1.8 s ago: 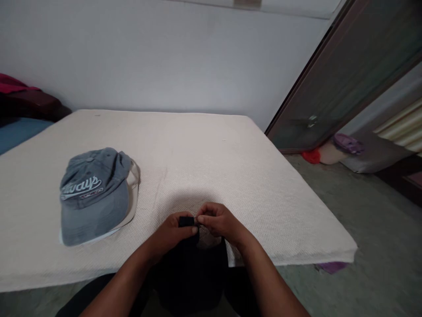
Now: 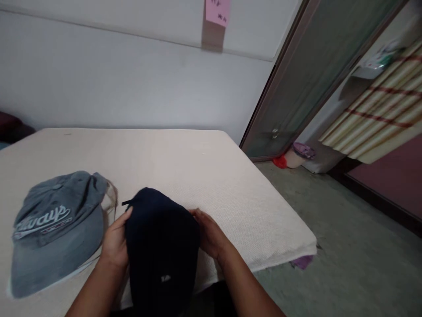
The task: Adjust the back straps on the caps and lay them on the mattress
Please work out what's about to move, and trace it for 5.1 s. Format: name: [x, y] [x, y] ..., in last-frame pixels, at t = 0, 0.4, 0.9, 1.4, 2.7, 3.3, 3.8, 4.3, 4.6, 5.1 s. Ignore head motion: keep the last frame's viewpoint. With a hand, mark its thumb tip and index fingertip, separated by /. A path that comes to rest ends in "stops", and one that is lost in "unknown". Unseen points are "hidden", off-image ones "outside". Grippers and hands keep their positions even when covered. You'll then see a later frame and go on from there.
navy baseball cap: [162, 249] [155, 236] [158, 224] [233, 152] [237, 165] stops
gray "Always" baseball cap: [58, 229] [58, 229] [58, 229] [58, 229] [58, 229] [42, 228] [142, 213] [166, 242] [156, 251] [160, 257]
left hand: [136, 213]/[143, 203] [117, 205]/[124, 192] [122, 200]/[129, 189] [148, 199]/[157, 193] [104, 235]/[106, 234] [68, 235]/[87, 223] [154, 254]/[161, 238] [135, 229]/[154, 225] [122, 229]/[139, 224] [130, 235]/[131, 230]
right hand: [196, 209]/[186, 214] [192, 241]/[182, 224] [200, 228]/[194, 220] [247, 170]/[248, 166] [209, 210]/[209, 208] [170, 217]/[170, 216] [184, 196]/[167, 199] [190, 216]/[186, 207] [183, 259]/[176, 240] [194, 227]/[181, 221]

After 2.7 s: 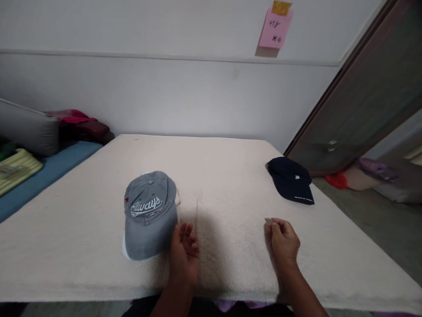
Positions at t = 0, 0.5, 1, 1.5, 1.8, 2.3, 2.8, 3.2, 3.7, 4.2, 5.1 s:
gray "Always" baseball cap: [150, 214] [144, 211] [207, 213] [234, 246] [230, 253] [233, 259] [238, 279] [241, 285] [239, 287] [240, 289] [242, 296]
left hand: [182, 227]/[185, 226] [169, 222]/[176, 214] [228, 255]/[228, 241] [208, 227]/[219, 227] [210, 225]/[219, 224] [211, 233]/[210, 228] [226, 239]/[228, 230] [230, 231]/[233, 241] [231, 236]/[229, 239] [232, 238]/[231, 242] [237, 242]/[234, 246]
right hand: [271, 224]/[270, 222] [233, 223]/[231, 222] [256, 206]/[238, 206] [266, 226]/[259, 218] [266, 267]/[253, 247] [276, 239]/[255, 230] [270, 218]/[265, 214] [254, 228]/[252, 237] [247, 239]/[247, 247] [245, 240]/[243, 245] [238, 239]/[240, 245]

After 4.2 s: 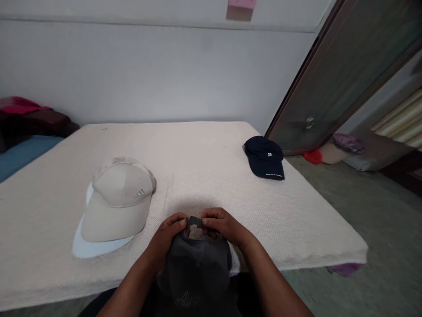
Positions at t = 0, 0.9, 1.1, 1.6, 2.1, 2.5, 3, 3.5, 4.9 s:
gray "Always" baseball cap: [196, 269] [199, 274] [199, 274] [199, 274] [199, 275] [199, 275] [199, 276] [200, 277] [201, 282]
left hand: [188, 221]/[188, 226] [194, 224]/[192, 229] [190, 223]/[189, 226] [192, 224]/[192, 224] [190, 221]/[195, 230] [193, 224]/[194, 228] [194, 224]/[193, 228] [195, 227]/[195, 228] [199, 232]/[195, 233]
right hand: [202, 222]/[201, 227] [197, 222]/[200, 226] [200, 215]/[203, 221] [197, 219]/[199, 227] [196, 220]/[200, 227] [198, 221]/[200, 227] [196, 223]/[200, 229] [194, 225]/[189, 220] [199, 230]/[197, 226]

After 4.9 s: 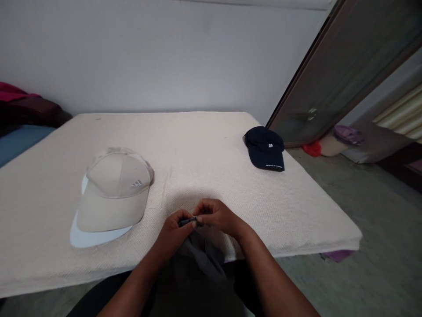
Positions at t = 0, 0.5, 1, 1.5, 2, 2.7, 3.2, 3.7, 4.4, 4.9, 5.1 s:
left hand: [198, 222]/[193, 223] [195, 222]/[193, 220] [192, 222]/[191, 223] [193, 218]/[189, 220] [193, 219]/[192, 220] [191, 217]/[189, 220] [191, 220]/[191, 218] [190, 218]/[189, 220] [189, 219]/[187, 218] stops
right hand: [197, 220]/[196, 217] [197, 218]/[196, 217] [194, 220]/[192, 217] [195, 219]/[197, 217] [195, 220]/[193, 215] [193, 219]/[192, 216] [193, 215]/[194, 215] [191, 215]/[194, 216] stops

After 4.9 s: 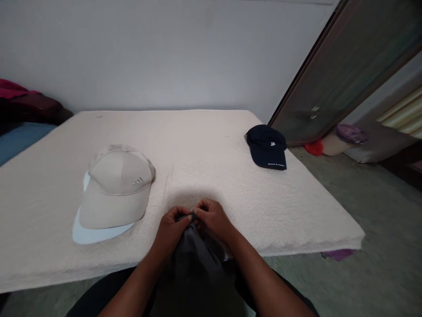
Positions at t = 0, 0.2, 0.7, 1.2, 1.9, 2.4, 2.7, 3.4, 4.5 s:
left hand: [193, 215]/[190, 215] [192, 216]/[188, 214] [191, 215]/[184, 216] [192, 217]/[191, 217] [193, 218]/[192, 220] [193, 218]/[190, 219] [194, 219]/[190, 219] [199, 226]/[197, 223] [198, 225]/[199, 223]
right hand: [193, 209]/[198, 212] [193, 210]/[197, 214] [196, 214]/[196, 214] [195, 215]/[197, 215] [194, 216]/[198, 217] [195, 215]/[197, 216] [199, 214]/[201, 215] [203, 223]/[206, 222] [202, 225]/[206, 224]

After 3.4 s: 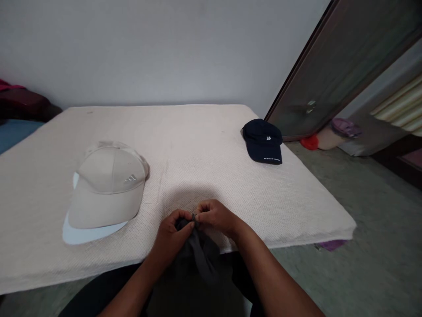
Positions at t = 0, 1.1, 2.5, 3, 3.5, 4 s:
left hand: [193, 222]/[192, 220] [192, 222]/[193, 219] [191, 220]/[188, 220] [191, 214]/[186, 213] [194, 219]/[193, 218] [195, 224]/[198, 222]
right hand: [197, 219]/[200, 218] [196, 222]/[200, 220] [193, 210]/[198, 214] [194, 206]/[197, 209] [197, 215]/[200, 217] [199, 219]/[203, 217]

